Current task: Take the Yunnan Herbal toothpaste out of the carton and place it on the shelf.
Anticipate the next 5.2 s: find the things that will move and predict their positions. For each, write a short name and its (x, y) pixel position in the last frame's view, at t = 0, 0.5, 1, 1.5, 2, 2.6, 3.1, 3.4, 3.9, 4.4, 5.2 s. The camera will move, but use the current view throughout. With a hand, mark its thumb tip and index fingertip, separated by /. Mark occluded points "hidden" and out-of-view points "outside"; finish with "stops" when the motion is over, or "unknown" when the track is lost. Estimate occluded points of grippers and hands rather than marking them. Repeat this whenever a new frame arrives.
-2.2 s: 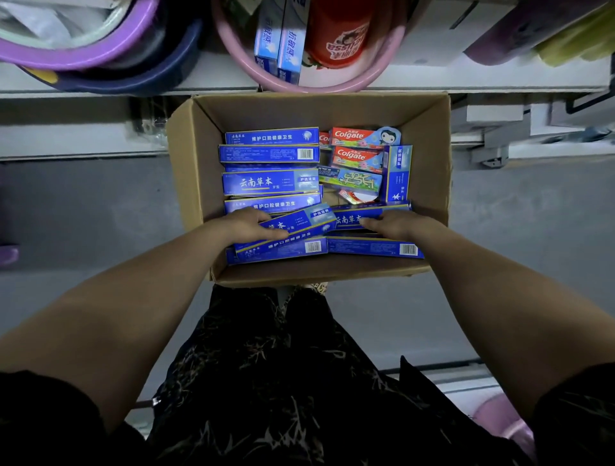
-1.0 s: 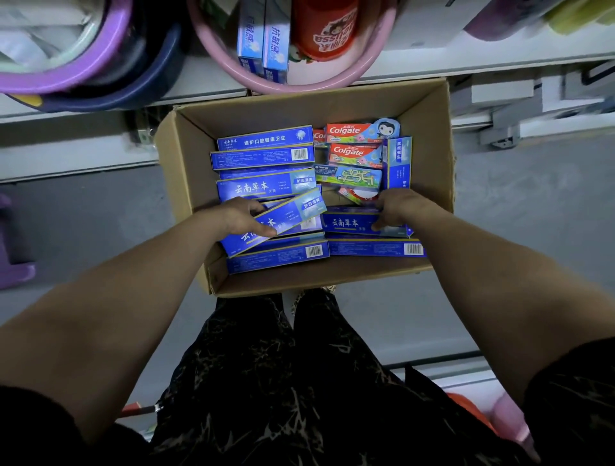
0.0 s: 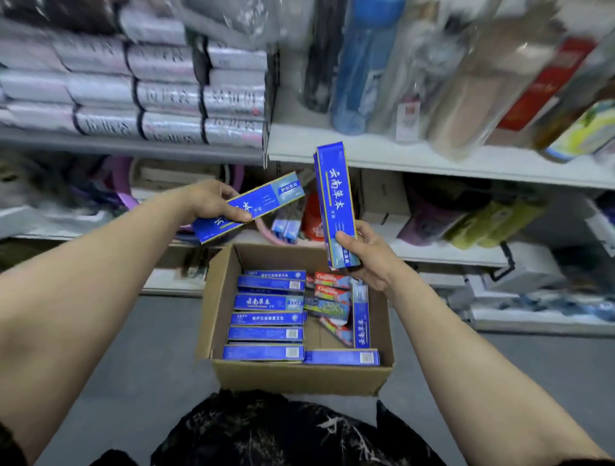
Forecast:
blue Yunnan Herbal toothpaste box: (250, 207) (199, 46) outside outside outside hidden hidden hidden hidden hidden hidden
blue Yunnan Herbal toothpaste box: (336, 205) (328, 39) outside outside outside outside outside outside outside outside outside
left hand: (251, 223)/(245, 213) (218, 89)/(193, 69) outside outside outside outside outside outside outside outside outside
right hand: (336, 237)/(340, 229) (316, 106)/(326, 95) outside outside outside outside outside outside outside outside outside

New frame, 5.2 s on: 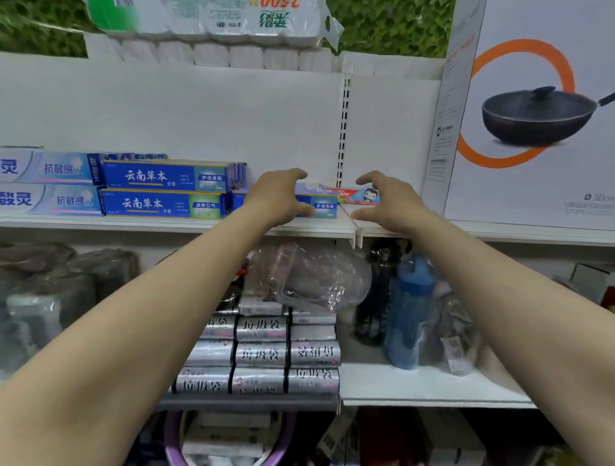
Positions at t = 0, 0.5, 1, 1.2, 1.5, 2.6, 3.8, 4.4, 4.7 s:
blue Yunnan Herbal toothpaste box: hidden outside outside outside outside outside outside (351, 401) (332, 309)
blue Yunnan Herbal toothpaste box: hidden hidden outside outside outside outside outside (447, 409) (445, 323)
left hand: (313, 209)/(303, 172) (395, 306)/(372, 267) (402, 464)/(375, 423) outside outside outside outside (343, 413)/(334, 396) (320, 315)/(318, 301)
right hand: (352, 216)/(359, 184) (423, 311)/(419, 269) (435, 447)/(425, 408) outside outside outside outside (437, 456)/(425, 423) (428, 371)/(405, 332)

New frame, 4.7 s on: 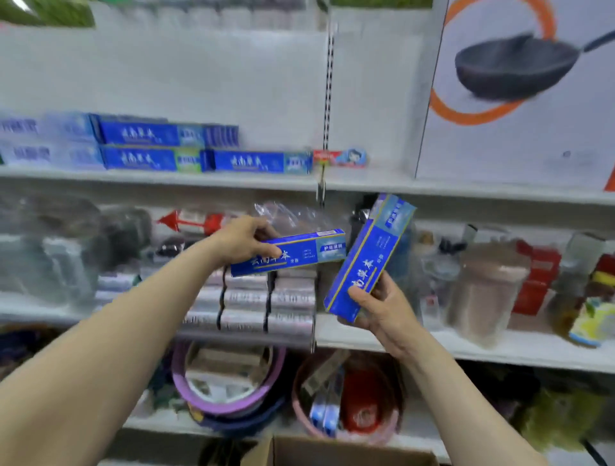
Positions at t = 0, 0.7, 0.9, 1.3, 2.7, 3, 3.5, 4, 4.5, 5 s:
blue Yunnan Herbal toothpaste box: (288, 252) (262, 166) stops
blue Yunnan Herbal toothpaste box: (370, 258) (336, 180) (333, 179) (327, 179) (273, 135) (270, 137) stops
left hand: (278, 256)/(278, 245) (257, 164)/(257, 155) (257, 163)/(258, 153) (252, 163)/(253, 148) (270, 137)/(270, 122) (266, 139)/(265, 126) (266, 138)/(264, 129) (267, 134)/(266, 124) (285, 124)/(271, 108) (342, 186)/(330, 157)
right hand: (348, 295)/(351, 273) (315, 216)/(326, 199) (312, 214)/(324, 197) (308, 213)/(319, 195) (309, 142)/(327, 125) (299, 140)/(317, 129) (294, 130)/(310, 139) (288, 122)/(296, 142) (308, 123)/(332, 123) (377, 198)/(385, 158)

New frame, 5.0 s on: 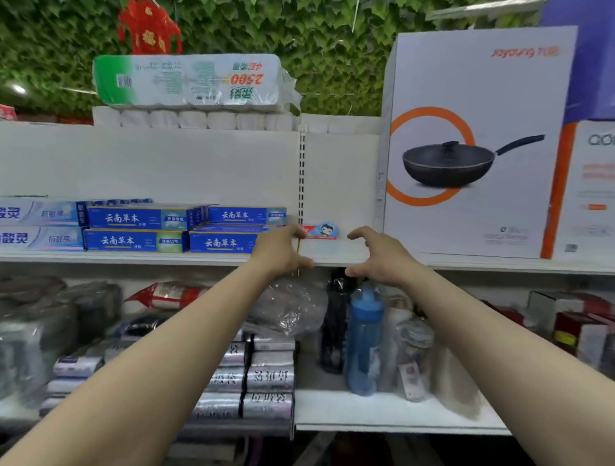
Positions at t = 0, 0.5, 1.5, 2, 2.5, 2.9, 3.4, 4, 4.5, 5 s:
left hand: (314, 264)/(302, 237) (354, 406)/(339, 369) outside outside outside outside outside outside outside outside
right hand: (346, 274)/(350, 237) (388, 410)/(380, 364) outside outside outside outside outside outside outside outside

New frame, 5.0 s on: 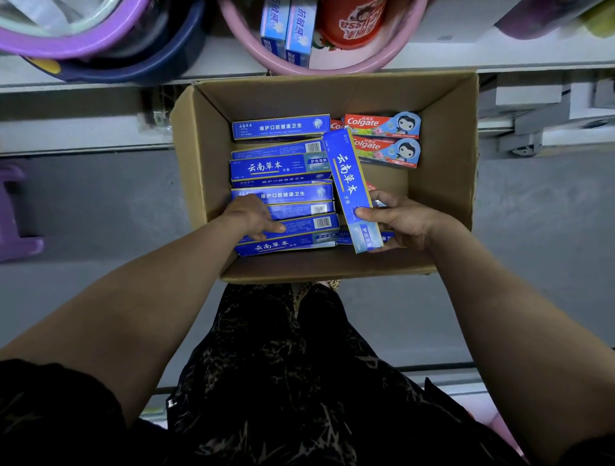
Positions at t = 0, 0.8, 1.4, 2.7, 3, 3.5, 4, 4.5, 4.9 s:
blue Yunnan Herbal toothpaste box: (287, 234) (291, 232) (287, 169) hidden hidden hidden hidden hidden hidden
blue Yunnan Herbal toothpaste box: (353, 190) (349, 193) (411, 137) hidden hidden hidden hidden hidden hidden
left hand: (288, 230)/(268, 231) (281, 255)/(272, 220) (281, 205)/(271, 182) unknown
right hand: (355, 213)/(357, 205) (351, 218)/(354, 206) (396, 195)/(388, 166) unknown

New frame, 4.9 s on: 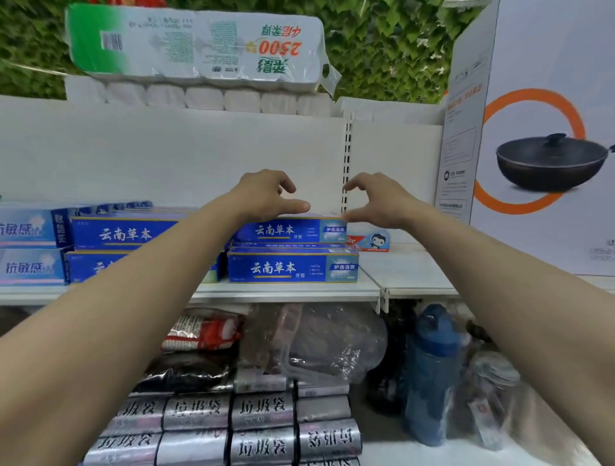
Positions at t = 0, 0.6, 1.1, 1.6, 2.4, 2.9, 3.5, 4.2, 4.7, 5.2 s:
left hand: (311, 205)/(294, 191) (472, 319)/(432, 264) outside/(470, 424) outside outside outside outside outside outside outside
right hand: (341, 218)/(346, 187) (511, 330)/(477, 271) outside/(527, 408) outside outside outside outside outside outside outside

